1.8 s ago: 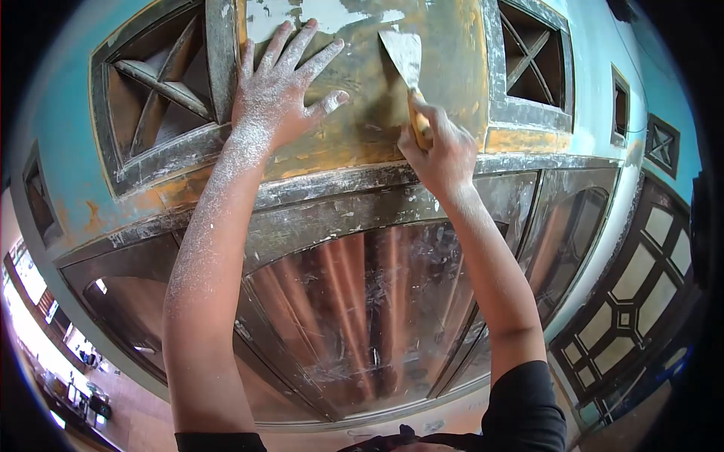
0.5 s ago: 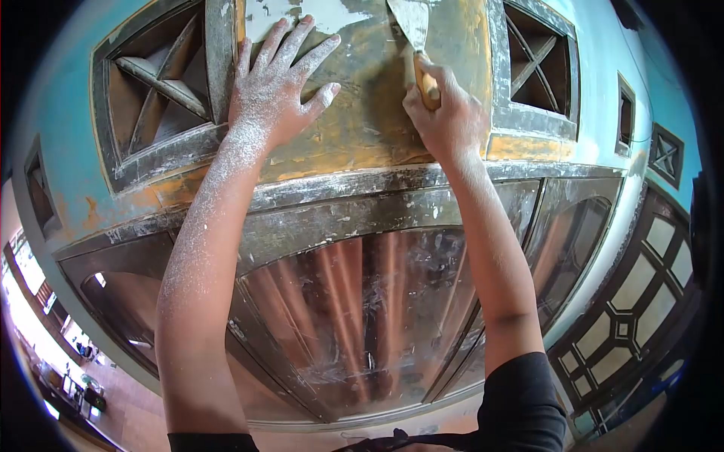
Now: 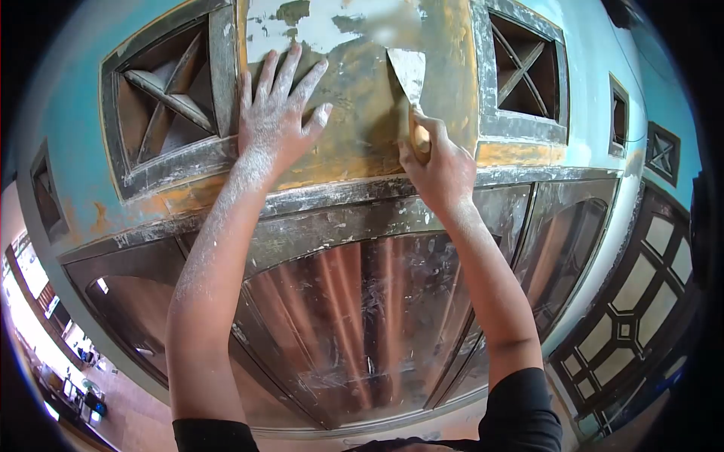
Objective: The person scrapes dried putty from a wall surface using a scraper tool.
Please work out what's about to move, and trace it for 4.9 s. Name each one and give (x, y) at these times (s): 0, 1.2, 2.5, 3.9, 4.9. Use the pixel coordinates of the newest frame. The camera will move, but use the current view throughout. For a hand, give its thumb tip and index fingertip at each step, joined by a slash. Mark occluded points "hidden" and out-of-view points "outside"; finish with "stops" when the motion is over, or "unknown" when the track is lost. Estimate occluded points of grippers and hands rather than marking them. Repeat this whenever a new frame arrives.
metal scraper with yellow wooden handle: (414, 104) (434, 3) outside hidden outside
left hand: (325, 106)/(326, 60) (360, 6)/outside unknown
right hand: (404, 143)/(416, 117) (428, 11)/outside outside outside (340, 20)/outside

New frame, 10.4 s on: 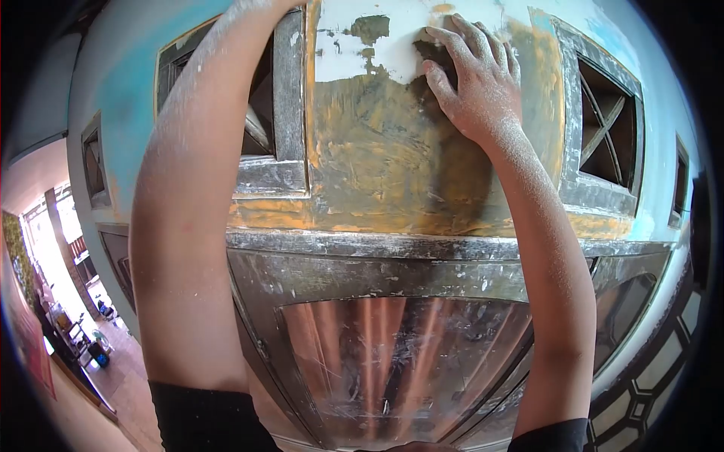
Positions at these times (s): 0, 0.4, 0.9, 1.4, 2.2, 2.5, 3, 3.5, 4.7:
metal scraper with yellow wooden handle: hidden (351, 56) (345, 133) (346, 55) (390, 81) (378, 3) outside hidden hidden
left hand: outside (355, 103)/(341, 54) (349, 185)/(338, 126) (361, 96)/(334, 63) (386, 141)/(381, 86) (389, 38)/(368, 11) outside outside outside
right hand: (432, 65)/(434, 27) (433, 66)/(435, 30) (439, 74)/(441, 38) (441, 91)/(443, 53) (442, 175)/(451, 128) (488, 142)/(494, 98) (488, 37)/(493, 3) unknown

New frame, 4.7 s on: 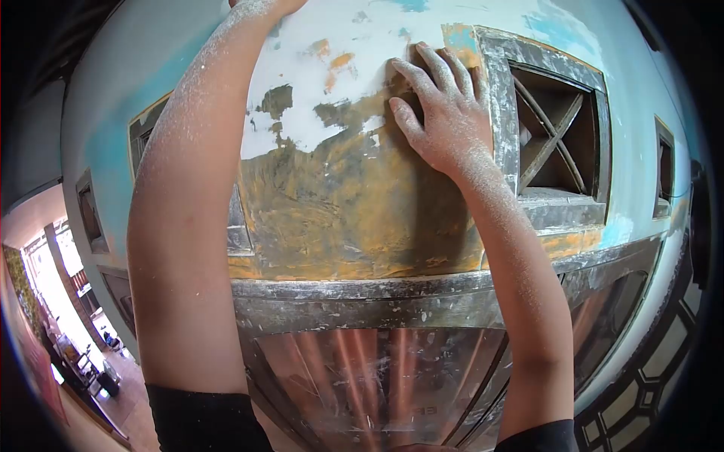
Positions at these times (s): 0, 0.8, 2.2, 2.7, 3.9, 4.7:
metal scraper with yellow wooden handle: hidden (344, 36) (409, 19) (412, 28) hidden hidden
left hand: outside (346, 61)/(348, 31) (320, 79)/(308, 37) (319, 81)/(309, 40) (307, 76)/(298, 34) unknown
right hand: (399, 99)/(400, 58) (379, 89)/(385, 50) (404, 51)/(428, 31) (420, 59)/(426, 33) outside outside

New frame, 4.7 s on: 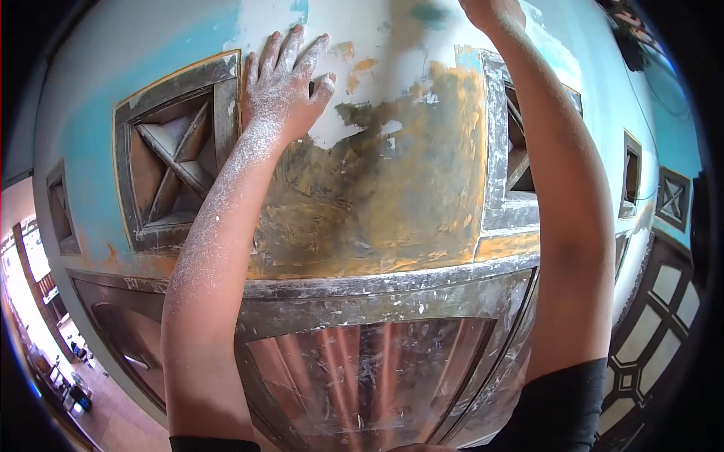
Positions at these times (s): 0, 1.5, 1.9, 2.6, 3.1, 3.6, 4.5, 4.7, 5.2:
metal scraper with yellow wooden handle: hidden hidden (468, 3) (409, 100) (393, 140) (377, 215) (354, 157) (340, 98) (365, 70)
right hand: outside outside (458, 2)/outside (406, 132)/(412, 104) (392, 181)/(401, 153) (371, 248)/(381, 220) (352, 195)/(360, 163) (339, 134)/(344, 100) (359, 96)/(380, 77)

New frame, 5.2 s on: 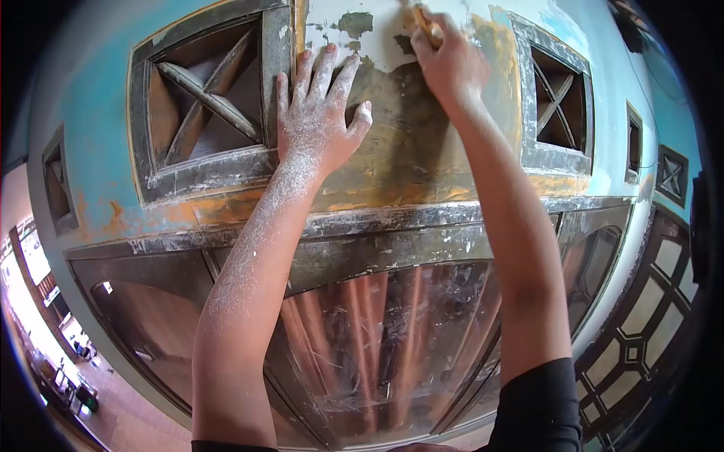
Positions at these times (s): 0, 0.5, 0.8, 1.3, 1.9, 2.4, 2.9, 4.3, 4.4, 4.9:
metal scraper with yellow wooden handle: (419, 11) (443, 21) (433, 37) (408, 41) (457, 99) (471, 118) (451, 98) (433, 114) (432, 134) (425, 120)
left hand: (360, 101)/(352, 53) (358, 102)/(351, 56) (357, 104)/(351, 57) (358, 104)/(351, 57) (357, 121)/(357, 71) (366, 157)/(365, 105) (378, 192)/(380, 142) (385, 148)/(378, 94) (384, 149)/(378, 95) (379, 151)/(377, 100)
right hand: (414, 32)/(431, 19) (431, 45)/(446, 30) (427, 64)/(439, 48) (412, 74)/(420, 52) (455, 134)/(467, 112) (464, 146)/(476, 127) (443, 133)/(457, 112) (433, 150)/(438, 122) (434, 166)/(437, 140) (425, 154)/(431, 132)

